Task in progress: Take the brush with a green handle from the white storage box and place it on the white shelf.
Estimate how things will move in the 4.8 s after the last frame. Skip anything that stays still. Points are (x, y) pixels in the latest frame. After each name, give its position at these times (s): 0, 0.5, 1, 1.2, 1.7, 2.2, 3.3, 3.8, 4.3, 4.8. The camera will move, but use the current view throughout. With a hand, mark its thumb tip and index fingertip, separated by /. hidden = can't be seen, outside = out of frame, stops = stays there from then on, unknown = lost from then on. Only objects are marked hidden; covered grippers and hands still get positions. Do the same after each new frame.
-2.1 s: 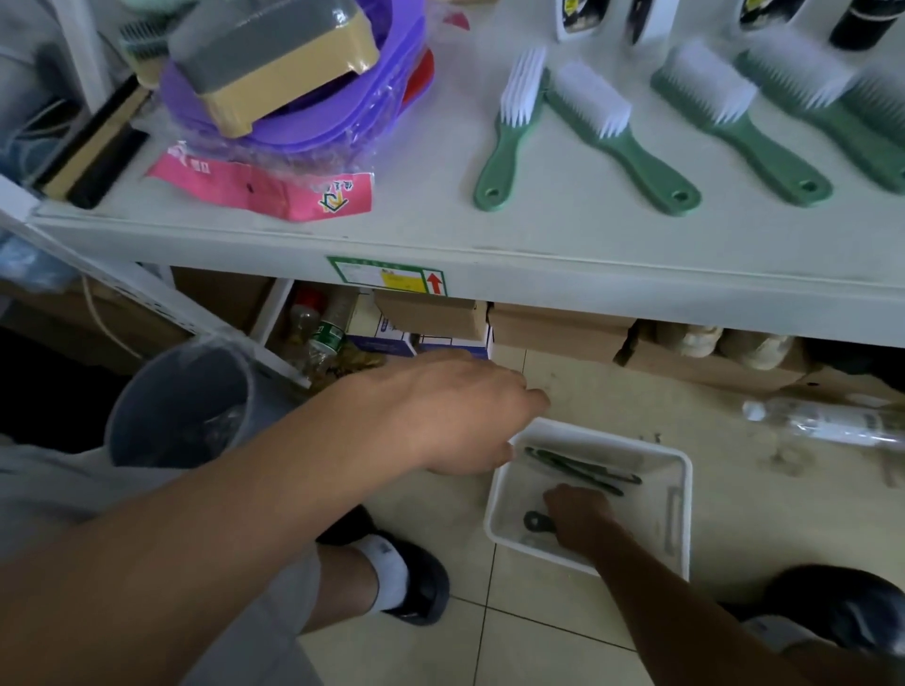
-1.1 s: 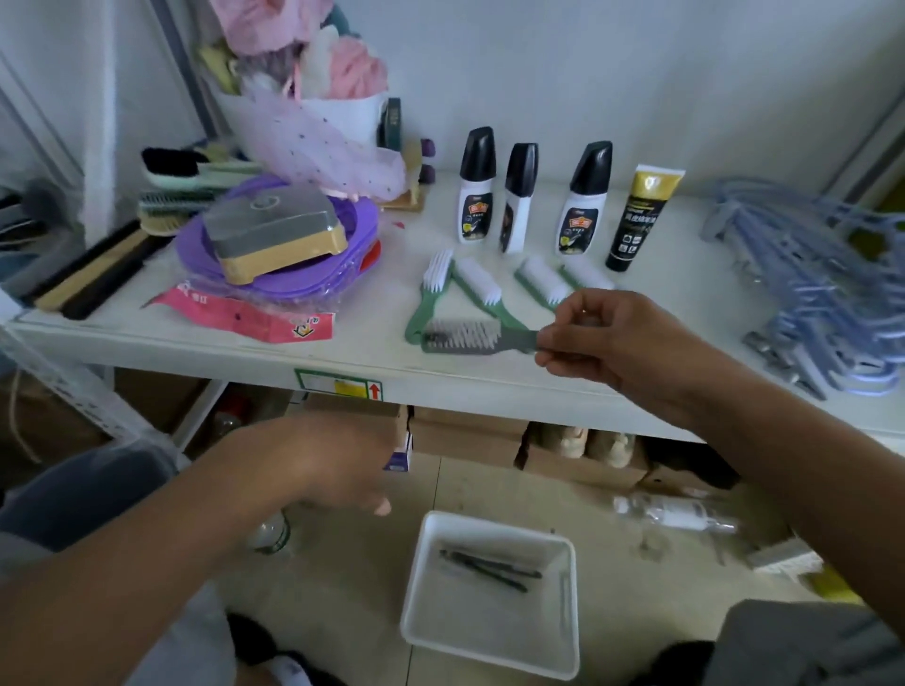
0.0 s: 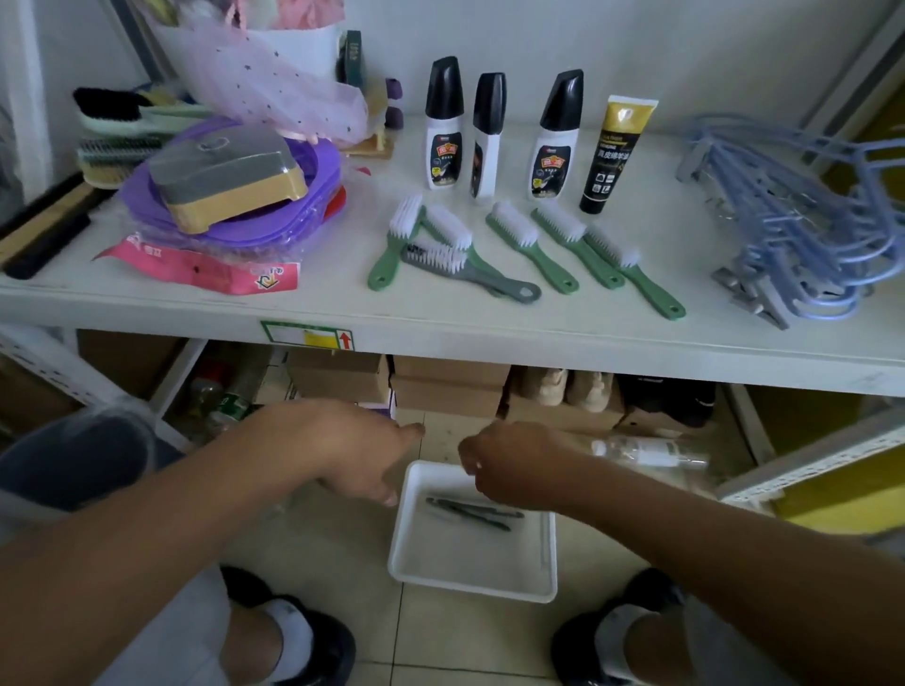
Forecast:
dark green brush with white bristles: (471, 515) (471, 515) (461, 508) (448, 516) (445, 423) (564, 244) (571, 273) stops
dark green brush with white bristles: (484, 509) (484, 509) (484, 509) (484, 509) (484, 509) (484, 509) (484, 509) (484, 509) (492, 509) (438, 510)
left hand: (397, 497)/(426, 424) (393, 488)/(416, 435) (401, 485)/(423, 449) (402, 480)/(417, 444) (437, 378)/(463, 354) (443, 387)/(468, 323) (452, 422)/(462, 375) (417, 450)/(435, 387) (384, 481)/(415, 416) (410, 452)/(421, 423)
right hand: (485, 466)/(478, 463) (451, 549)/(459, 529) (465, 539)/(482, 514) (470, 517)/(474, 517) (495, 417)/(483, 416) (592, 274)/(591, 247) (511, 419)/(511, 407) (474, 548)/(460, 508) (452, 538)/(456, 499) (442, 473)/(437, 464)

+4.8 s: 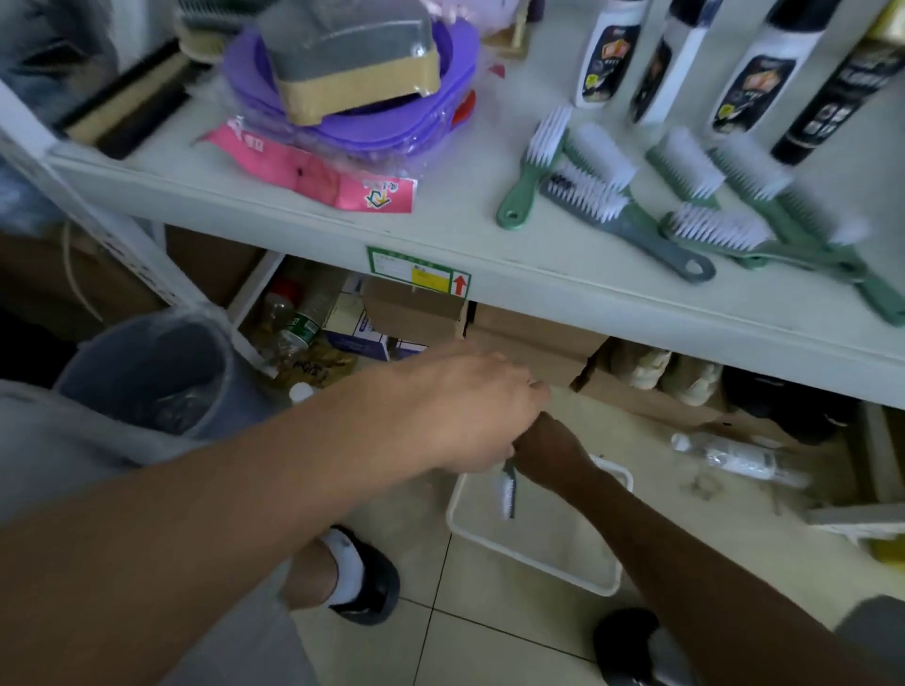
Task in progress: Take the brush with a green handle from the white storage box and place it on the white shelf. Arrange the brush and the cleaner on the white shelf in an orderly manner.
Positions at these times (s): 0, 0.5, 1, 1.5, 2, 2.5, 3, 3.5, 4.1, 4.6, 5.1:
gray-green brush with white bristles: (626, 223) (626, 223) (626, 223) (626, 223) (586, 208) (641, 179) (683, 196) (616, 219) (586, 206) (582, 201) (577, 197)
dark green brush with white bristles: (509, 481) (711, 450) outside outside outside stops
green brush with white bristles: (533, 167) (533, 167) (533, 167) (533, 171) (533, 174) (518, 196) (531, 220) (515, 209) (531, 204) stops
green brush with white bristles: (611, 167) (611, 167) (608, 162) (605, 156) (602, 149) (653, 145) (708, 140) (764, 136) stops
green brush with white bristles: (766, 191) (766, 191) (766, 191) (766, 191) (766, 191) (897, 130) outside stops
green brush with grayish-white bristles: (846, 248) (846, 248) (846, 248) (846, 248) (846, 248) outside outside stops
left hand: (520, 431)/(534, 398) (622, 325)/(644, 330) (692, 203)/(708, 198) (714, 165)/(740, 104) (533, 188)/(552, 84) (576, 160)/(579, 111) (574, 170)/(570, 146) (556, 151)/(547, 130) (568, 141)/(572, 125) (577, 145)/(572, 124) (567, 149)/(565, 123)
right hand: (518, 444)/(513, 433) (742, 333)/(724, 341) outside (885, 241)/(865, 228) (617, 235)/(630, 137) (666, 186)/(687, 155) (700, 164)/(718, 157) (597, 144)/(634, 136) (602, 181)/(610, 135) (589, 171)/(604, 128) (582, 171)/(595, 125)

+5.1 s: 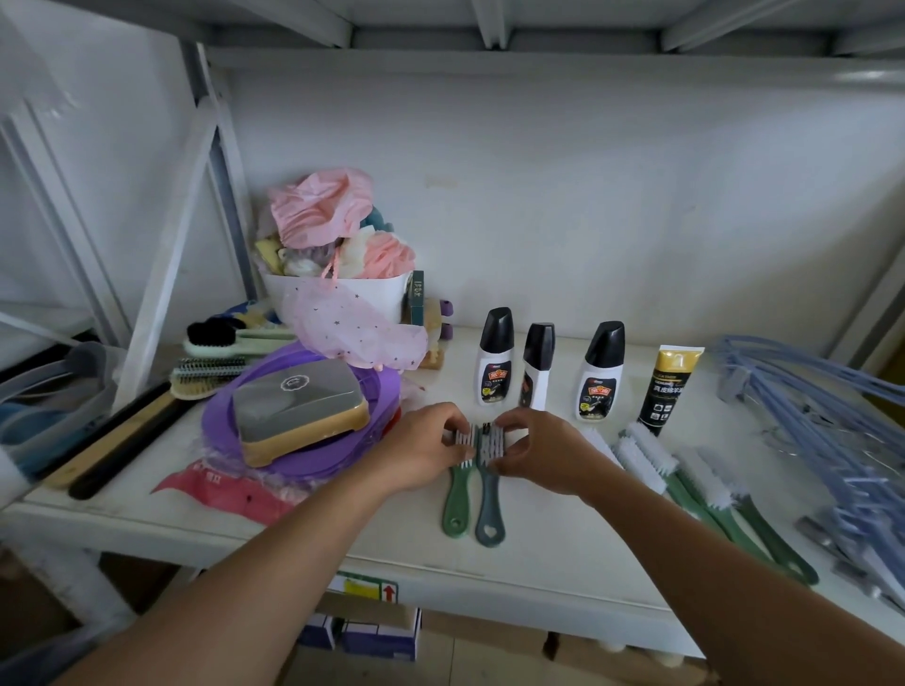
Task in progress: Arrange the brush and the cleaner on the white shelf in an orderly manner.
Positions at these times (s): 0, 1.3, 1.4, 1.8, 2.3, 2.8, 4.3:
green brush with white bristles: (601, 447) (601, 447) (601, 447) (611, 497) (545, 500) (545, 499) (531, 495)
left hand: (472, 450)/(467, 432) (474, 432)/(458, 416) (473, 432)/(455, 417) stops
right hand: (487, 466)/(492, 425) (526, 428)/(528, 422) (576, 424)/(576, 425) (579, 458)/(594, 430) (521, 449)/(535, 420) (526, 489)/(541, 430) (541, 481)/(521, 448)

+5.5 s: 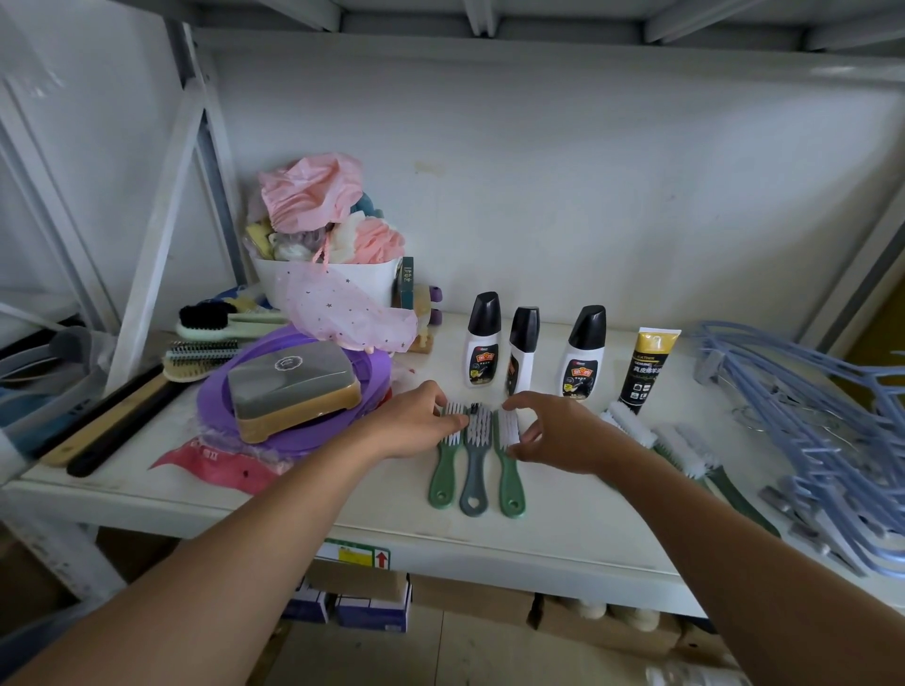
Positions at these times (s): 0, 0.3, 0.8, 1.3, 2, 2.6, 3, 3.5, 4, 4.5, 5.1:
dark green brush with white bristles: hidden hidden hidden hidden hidden (642, 495) (616, 509) (576, 487) (550, 475) (532, 465) (527, 464)
left hand: (467, 414)/(445, 403) (468, 413)/(444, 403) (467, 413)/(445, 401) (459, 413)/(445, 400) (447, 415)/(439, 399) (449, 420)/(437, 400) stops
right hand: (507, 450)/(502, 405) (506, 449)/(504, 406) (503, 449)/(503, 406) (500, 449)/(502, 405) (498, 446)/(500, 399) (596, 444)/(634, 446) (584, 463)/(597, 459) (544, 466)/(546, 409) (542, 458)/(535, 410) (522, 449)/(526, 407) (519, 446)/(523, 403)

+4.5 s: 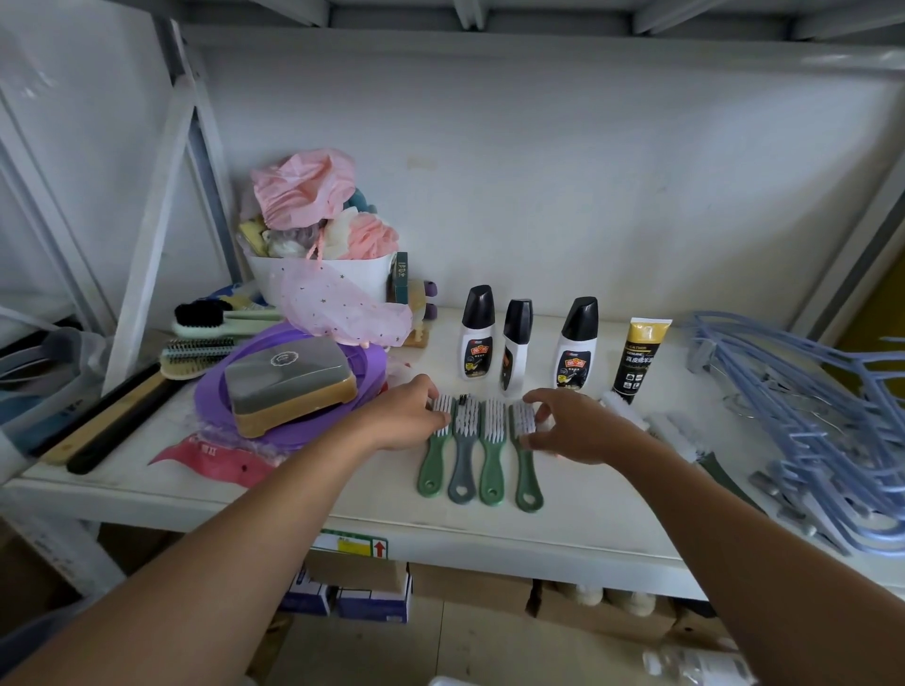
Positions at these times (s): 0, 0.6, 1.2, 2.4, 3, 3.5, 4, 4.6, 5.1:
green brush with white bristles: hidden hidden hidden (571, 461) (557, 458) (548, 453) stops
right hand: (517, 439)/(520, 399) (513, 437)/(518, 395) (514, 439)/(521, 392) (549, 440)/(568, 395) (556, 451)/(552, 393) (547, 445)/(546, 390) (550, 445)/(547, 397) stops

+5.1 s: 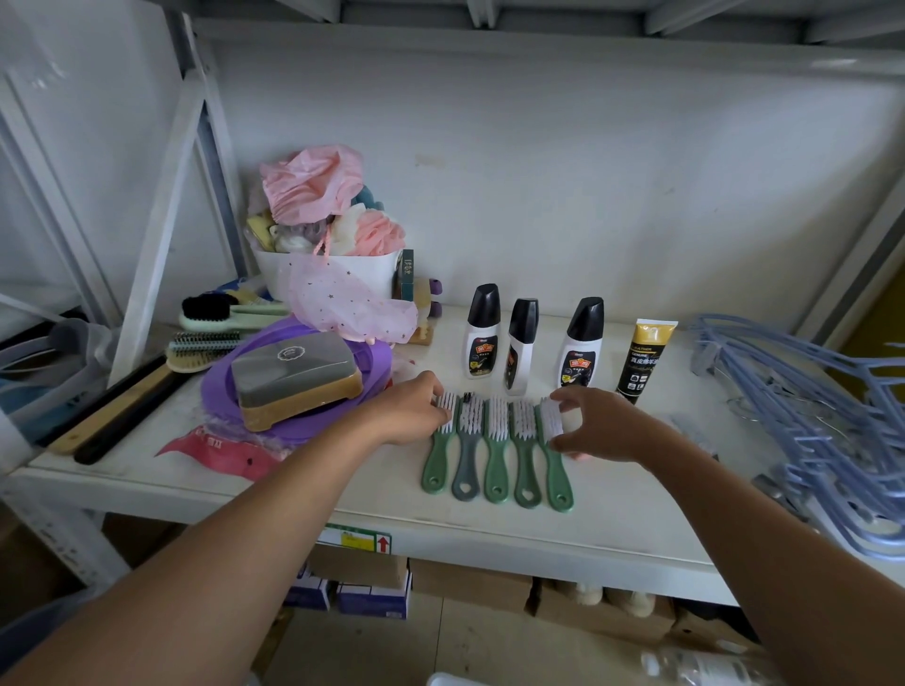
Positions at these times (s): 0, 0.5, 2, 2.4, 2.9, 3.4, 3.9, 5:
green brush with white bristles: hidden hidden (618, 464) (607, 464) (591, 460) (585, 458) stops
right hand: (555, 443)/(550, 401) (551, 443)/(549, 394) (604, 431)/(608, 412) (587, 424)/(611, 412) (577, 429)/(595, 422) (568, 426)/(587, 418) (578, 428)/(596, 432) (571, 419)/(591, 436)

